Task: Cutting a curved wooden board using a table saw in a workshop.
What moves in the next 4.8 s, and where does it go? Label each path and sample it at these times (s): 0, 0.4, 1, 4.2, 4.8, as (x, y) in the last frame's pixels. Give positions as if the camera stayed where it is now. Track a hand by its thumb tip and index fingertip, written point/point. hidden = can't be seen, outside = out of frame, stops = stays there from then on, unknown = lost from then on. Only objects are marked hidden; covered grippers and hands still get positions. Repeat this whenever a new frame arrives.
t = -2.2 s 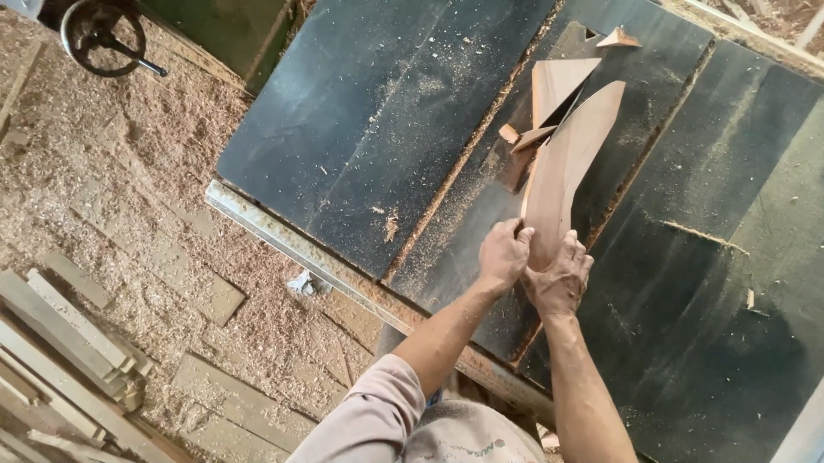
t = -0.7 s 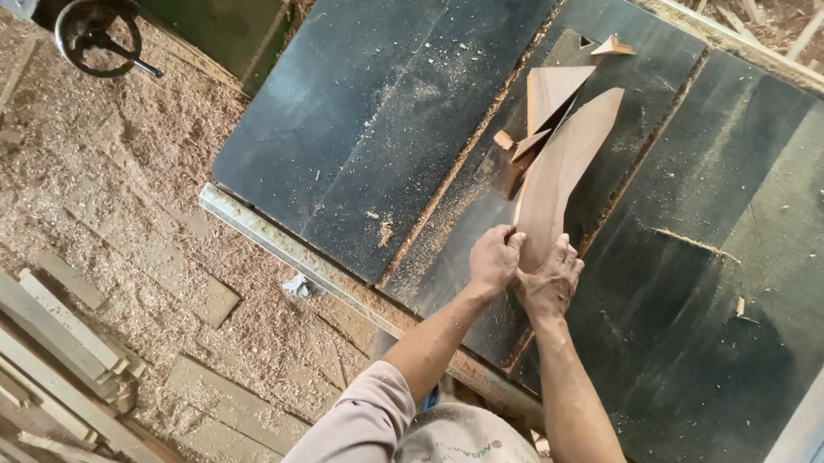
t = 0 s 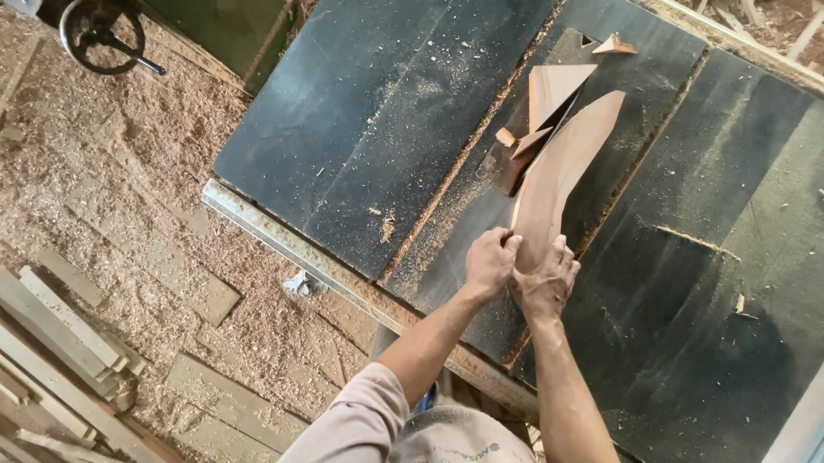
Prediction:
curved wooden board with a tapered tip: (556, 177) (557, 177) (564, 162) (55, 264) outside
left hand: (521, 239)/(516, 235) (519, 234)/(514, 231) (523, 220)/(517, 216) outside outside
right hand: (515, 247)/(563, 233) (511, 249)/(562, 232) (522, 224)/(570, 215) (2, 248)/outside outside

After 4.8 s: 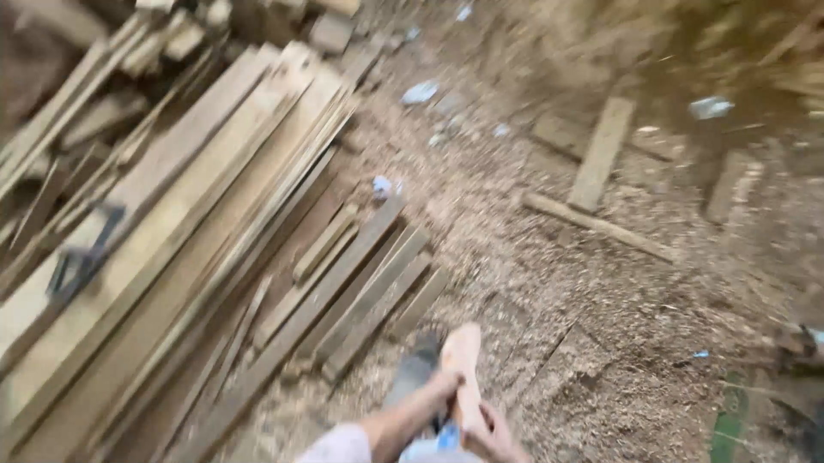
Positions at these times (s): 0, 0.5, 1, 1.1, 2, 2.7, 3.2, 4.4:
curved wooden board with a tapered tip: (465, 383) (355, 125) (343, 135) stops
left hand: (468, 376)/(465, 377) (350, 147)/(315, 160) (417, 237)/(410, 246) (429, 226)/(422, 235) outside outside outside outside

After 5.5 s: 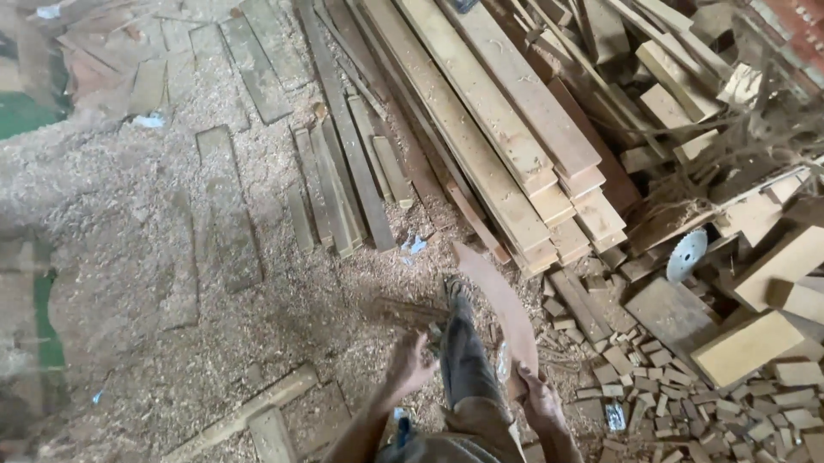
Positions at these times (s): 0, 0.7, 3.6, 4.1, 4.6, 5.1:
arched pale wooden piece: (506, 305) (526, 140) hidden hidden hidden hidden
left hand: (434, 358)/(422, 343) (383, 264)/(372, 263) outside outside unknown
right hand: (524, 383)/(519, 364) (529, 185)/(537, 191) (35, 90)/(53, 95) (17, 96)/(38, 100) (53, 85)/(61, 83) (91, 36)/(114, 42)

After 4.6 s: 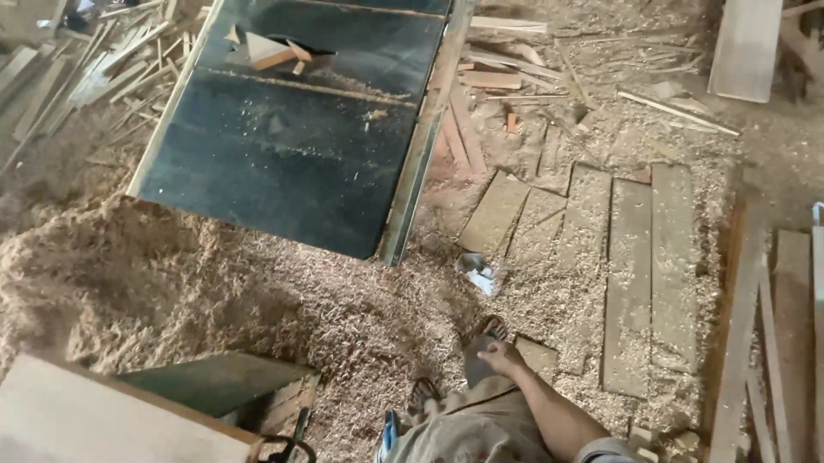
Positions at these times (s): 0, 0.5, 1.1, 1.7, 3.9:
rectangular wooden plank: (221, 351) (352, 221) (342, 199) (377, 147) hidden
right hand: (476, 352)/(486, 356) (557, 308)/(568, 309) (595, 296)/(592, 302) (635, 157)/(634, 172) (560, 106)/(555, 100)

